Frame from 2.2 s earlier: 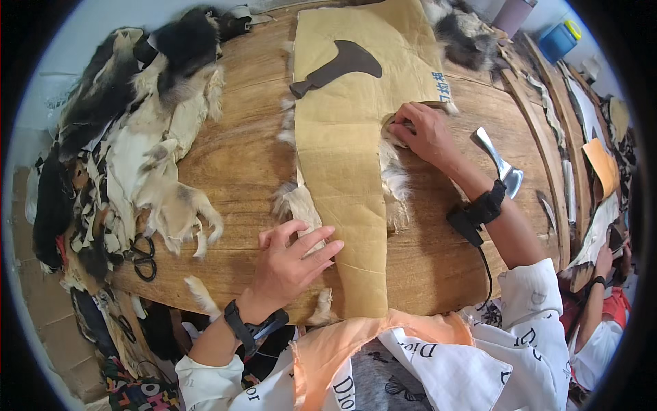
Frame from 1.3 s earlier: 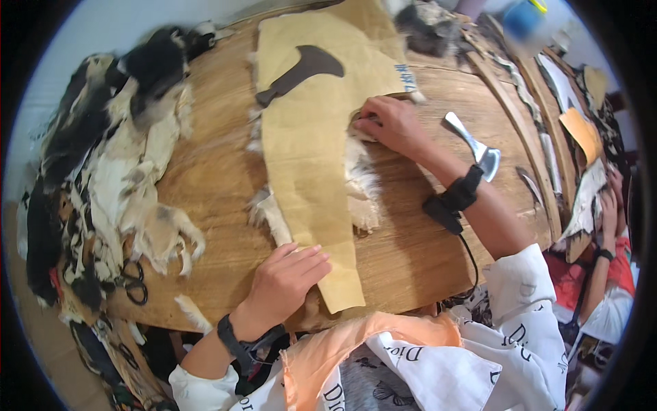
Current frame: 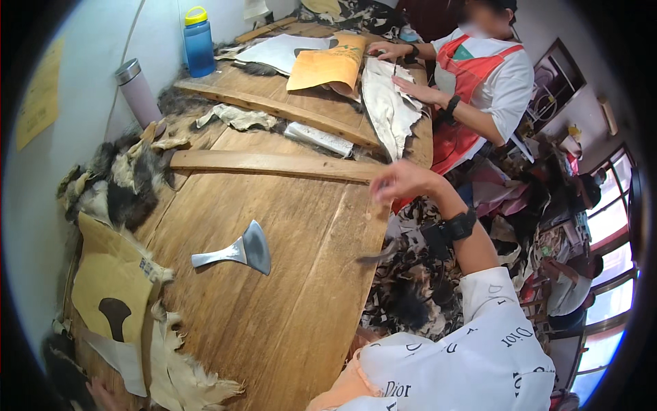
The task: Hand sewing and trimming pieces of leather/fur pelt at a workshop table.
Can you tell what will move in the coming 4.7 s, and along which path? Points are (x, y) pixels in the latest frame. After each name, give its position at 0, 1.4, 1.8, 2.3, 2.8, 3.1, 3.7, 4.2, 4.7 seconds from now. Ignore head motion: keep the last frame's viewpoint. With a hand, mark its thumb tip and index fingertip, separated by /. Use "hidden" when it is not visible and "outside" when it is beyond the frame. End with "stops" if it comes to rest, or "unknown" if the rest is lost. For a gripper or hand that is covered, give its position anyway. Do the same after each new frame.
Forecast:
cream fur pelt piece: (180, 375) (180, 375) (180, 375) (180, 375) (180, 375) (201, 385) (203, 380) (206, 380) (200, 382)
needle with white thread: hidden hidden (304, 329) (133, 133) (129, 388) (128, 382) (128, 378) stops
left hand: (94, 378)/(90, 373) outside (157, 378)/(173, 378) (100, 370)/(88, 368) (181, 407)/(172, 403) (185, 378)/(170, 376) (188, 377)/(175, 373) (184, 376)/(177, 376) (180, 380)/(173, 375)
right hand: (376, 199)/(373, 197) outside (225, 300)/(220, 280) (135, 98)/(136, 101) (145, 331)/(146, 339) (168, 358)/(162, 363) (183, 364)/(173, 363) stops

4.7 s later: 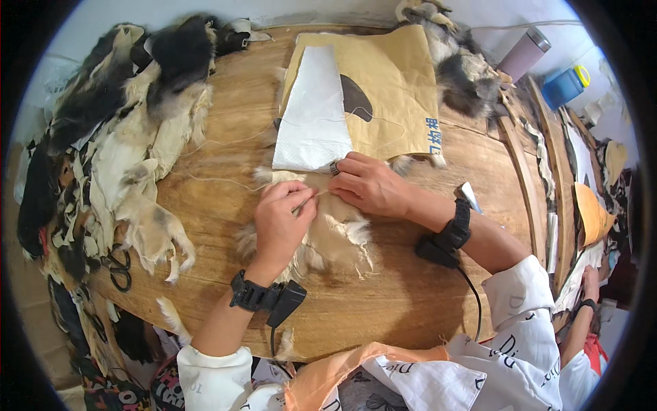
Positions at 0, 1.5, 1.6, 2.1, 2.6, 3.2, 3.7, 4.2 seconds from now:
needle with white thread: (272, 129) (273, 129) (272, 130) (272, 131) (271, 135) (268, 133) (268, 131) (409, 174)
right hand: (340, 195)/(339, 187) (330, 198)/(318, 171) (330, 198)/(318, 171) (330, 194)/(321, 177) (324, 202)/(304, 179) (330, 197)/(305, 172) (329, 213)/(322, 203) (582, 145)/(575, 129)

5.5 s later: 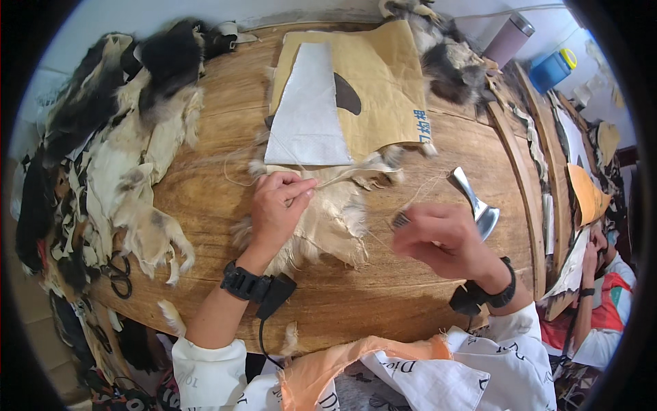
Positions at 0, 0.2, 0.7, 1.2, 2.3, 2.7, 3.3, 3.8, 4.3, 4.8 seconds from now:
cream fur pelt piece: (322, 212) (323, 210) (323, 219) (324, 212) (319, 212) (321, 215) (319, 205) (315, 213) (318, 214) (321, 226)
needle with white thread: (411, 200) (424, 239) (387, 273) (386, 271) (388, 268) (388, 269) (390, 263) (346, 276) (387, 269) (405, 246)
left hand: (309, 194)/(313, 182) (308, 193)/(311, 182) (308, 192)/(311, 180) (308, 194)/(311, 183) (321, 219)/(330, 208) (308, 187)/(307, 180) (324, 224)/(327, 210) (301, 188)/(297, 188) (306, 187)/(305, 180) (334, 202)/(331, 197)
right hand: (405, 248)/(404, 245) (474, 294)/(475, 292) (332, 201)/(340, 198) (370, 235)/(369, 232) (343, 212)/(339, 208) (365, 210)/(361, 206) (343, 215)/(331, 212) (383, 274)/(370, 275) (376, 223)/(368, 219) (451, 240)/(443, 233)

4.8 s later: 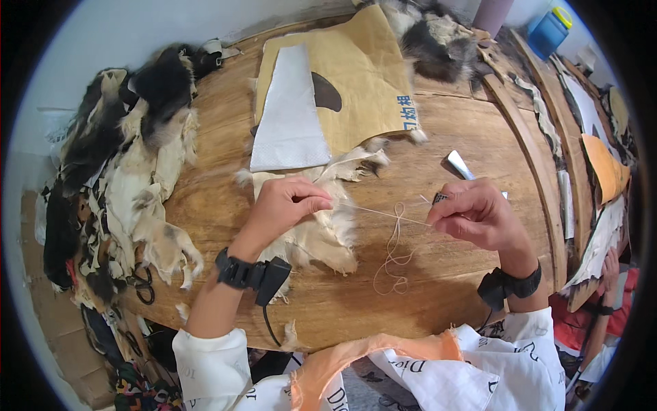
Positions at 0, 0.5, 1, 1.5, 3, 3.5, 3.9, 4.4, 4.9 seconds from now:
cream fur pelt piece: (313, 226) (311, 221) (298, 227) (300, 217) (296, 231) (297, 232) (298, 240) (292, 245) (299, 225)
needle with white thread: (394, 241) (383, 258) (373, 263) (370, 246) (367, 256) (368, 259) (371, 263) (361, 267) (329, 258)
left hand: (323, 201)/(321, 197) (301, 182)/(307, 186) (286, 240)/(267, 210) (285, 241)/(271, 212) (268, 227)/(270, 217) (263, 228)/(270, 219) (260, 227)/(267, 217) (265, 221)/(266, 213) (267, 219)/(268, 216)
right hand: (441, 232)/(430, 226) (432, 243)/(420, 240) (299, 193)/(293, 193) (324, 160)/(313, 163) (281, 202)/(280, 200) (275, 208)/(273, 196) (292, 219)/(262, 196) (290, 232)/(259, 213) (307, 173)/(297, 174)

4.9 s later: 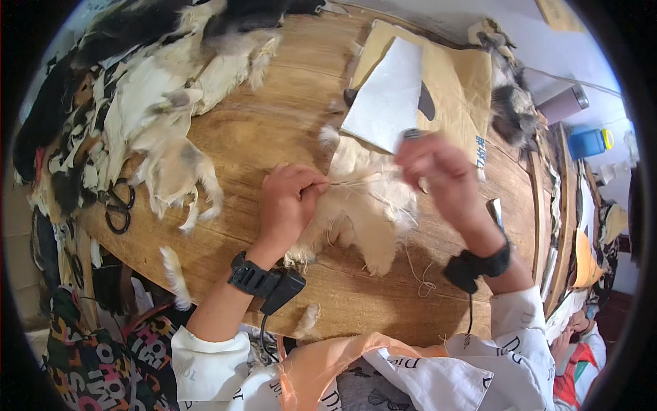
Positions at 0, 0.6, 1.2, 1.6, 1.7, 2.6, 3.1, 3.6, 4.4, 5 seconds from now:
needle with white thread: (413, 252) (414, 194) (445, 198) (455, 191) (424, 192) (460, 198) (435, 227) (428, 225) (348, 231) (348, 253)
left hand: (320, 185)/(323, 183) (320, 187)/(323, 181) (319, 194)/(323, 182) (320, 193)/(323, 184) (320, 194)/(322, 184) (315, 194)/(326, 184) (316, 195)/(328, 185) (331, 194)/(334, 180) (338, 223)/(345, 210) (322, 184)/(318, 180)
right hand: (426, 164)/(414, 159) (582, 211)/(585, 200) (356, 203)/(360, 197) (398, 205)/(401, 200) (440, 208)/(442, 201) (409, 210)/(415, 205) (405, 294)/(412, 289) (362, 229)/(360, 222) (362, 227)/(359, 220) (393, 283)/(381, 285)

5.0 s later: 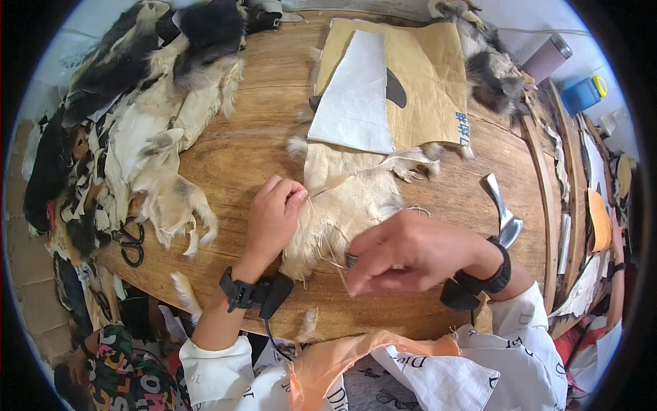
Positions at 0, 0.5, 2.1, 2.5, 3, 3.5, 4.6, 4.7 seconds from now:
tan paper pattern with white back: (391, 86) (391, 86) (391, 86) (395, 85) (398, 84) (369, 155) (382, 158) (382, 158)
cream fur pelt piece: (337, 206) (336, 212) (416, 205) (409, 239) stops
silver fan-shaped knife: (503, 213) (503, 213) (503, 213) (503, 213) (503, 223) (521, 216) (363, 300) (364, 210)
needle with white thread: (334, 257) (335, 208) hidden hidden hidden hidden hidden hidden
left hand: (307, 193)/(303, 190) (306, 194)/(304, 189) (295, 154)/(294, 166) (329, 100)/(315, 87) (337, 110)/(336, 103) (318, 275)/(324, 254) (371, 292)/(386, 278) (389, 225)/(392, 213)
right hand: (374, 282)/(360, 285) (373, 225)/(367, 220) (568, 222)/(567, 229) (520, 217)/(525, 207) (496, 210)/(502, 196) (508, 203)/(511, 196) (366, 312)/(383, 302) (402, 277)/(415, 262)

